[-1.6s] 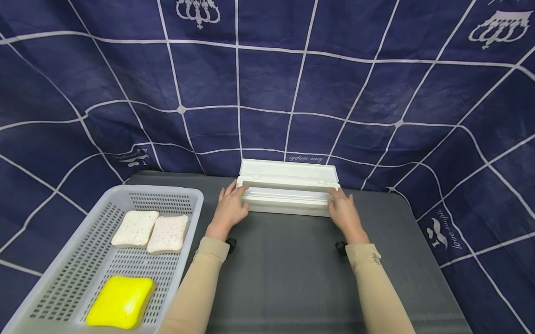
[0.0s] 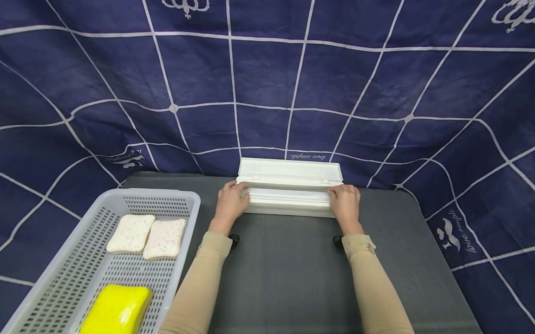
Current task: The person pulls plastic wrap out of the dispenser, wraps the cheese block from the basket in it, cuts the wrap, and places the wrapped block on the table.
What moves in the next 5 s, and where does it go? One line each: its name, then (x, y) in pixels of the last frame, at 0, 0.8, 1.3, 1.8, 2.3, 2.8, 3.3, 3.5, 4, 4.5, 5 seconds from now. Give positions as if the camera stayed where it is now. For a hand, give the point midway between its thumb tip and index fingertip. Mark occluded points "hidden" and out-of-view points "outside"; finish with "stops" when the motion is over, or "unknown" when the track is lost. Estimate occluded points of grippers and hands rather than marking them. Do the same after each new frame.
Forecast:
clear plastic wrap sheet: hidden (292, 189) (293, 183) (296, 176) (299, 174) (302, 173) (307, 171) (310, 173) (312, 209) (307, 242) (298, 262)
left hand: (244, 190) (245, 181) (242, 167) (240, 157) (240, 149) (237, 141) (234, 135) (230, 138) (229, 199) (227, 267) (229, 292)
right hand: (328, 192) (336, 185) (343, 172) (349, 161) (359, 153) (376, 146) (393, 142) (402, 147) (409, 210) (393, 272) (369, 309)

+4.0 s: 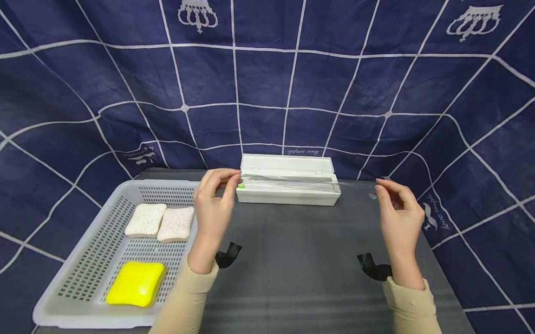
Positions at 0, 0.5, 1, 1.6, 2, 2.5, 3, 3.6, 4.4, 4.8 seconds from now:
clear plastic wrap sheet: (301, 183) (298, 213) (292, 236) (290, 242) stops
left hand: (235, 174) (233, 231) (234, 259) (237, 276) (236, 284) (235, 285) (236, 283) (236, 281) (225, 260) (160, 242)
right hand: (379, 184) (370, 239) (353, 275) (341, 282) (337, 288) (335, 288) (337, 284) stops

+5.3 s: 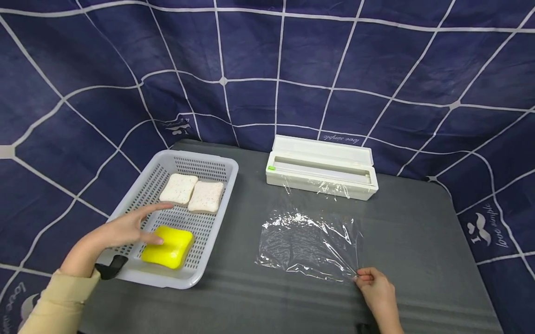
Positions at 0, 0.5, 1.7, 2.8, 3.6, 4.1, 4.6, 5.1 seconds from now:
yellow cheese block: (168, 247) (168, 247) (167, 247) (241, 211) (313, 232) stops
left hand: (162, 226) (163, 240) (160, 244) (228, 209) (306, 227) (308, 232) (304, 229) (268, 267)

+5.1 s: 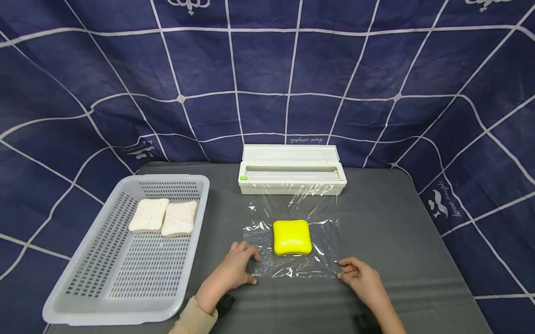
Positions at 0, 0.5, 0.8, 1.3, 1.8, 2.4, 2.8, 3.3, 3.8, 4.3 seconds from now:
left hand: (254, 276) (246, 276) (245, 274) (250, 262) (248, 255) (243, 246) (245, 245) (247, 247) (269, 257) (271, 256)
right hand: (338, 275) (340, 277) (338, 277) (343, 274) (339, 266) (334, 251) (330, 250) (328, 251) (314, 255) (306, 254)

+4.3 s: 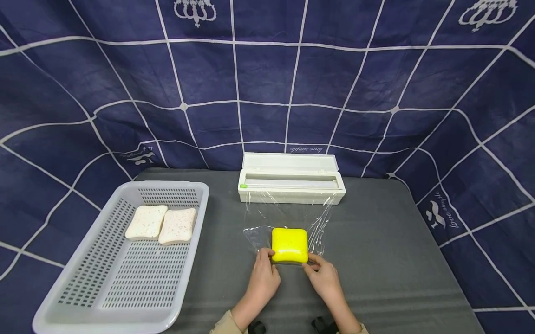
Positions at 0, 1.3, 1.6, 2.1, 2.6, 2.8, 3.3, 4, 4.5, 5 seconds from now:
yellow cheese block: (290, 245) (290, 220) (289, 216) (288, 211) stops
clear plastic wrap sheet: (289, 233) (290, 215) (289, 213) stops
left hand: (270, 265) (272, 222) (272, 214) (270, 204) (269, 206) (268, 205) (241, 187) (243, 191) stops
right hand: (305, 263) (303, 222) (302, 214) (304, 205) (306, 205) (306, 205) (278, 189) (240, 189) (242, 189) (252, 190)

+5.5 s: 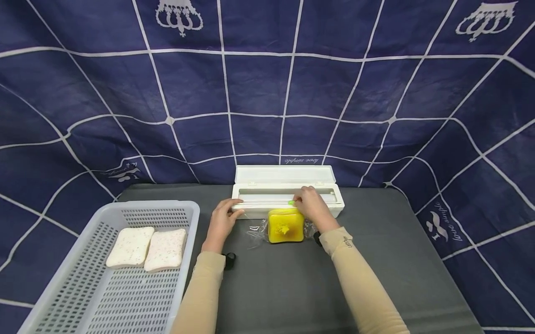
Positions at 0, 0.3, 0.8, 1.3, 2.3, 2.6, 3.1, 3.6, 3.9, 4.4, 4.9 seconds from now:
yellow cheese block: (286, 225) (286, 225) (286, 225) (286, 225) (286, 225) (286, 225) (285, 226) (285, 227) (286, 229) (290, 259) (289, 260)
clear plastic wrap sheet: (285, 226) (285, 226) (285, 226) (285, 226) (285, 226) (285, 226) (286, 225) (285, 226) (286, 229) (289, 259) (288, 261)
green slide cutter: (292, 202) (320, 202) (339, 202) stops
left hand: (240, 208) (239, 208) (238, 208) (242, 212) (247, 228) (251, 218) (271, 219) (267, 222) (268, 225) (270, 253) (262, 248)
right hand: (292, 203) (317, 204) (343, 204) (328, 207) (322, 221) (309, 218) (296, 219) (297, 222) (298, 226) (302, 252) (302, 251)

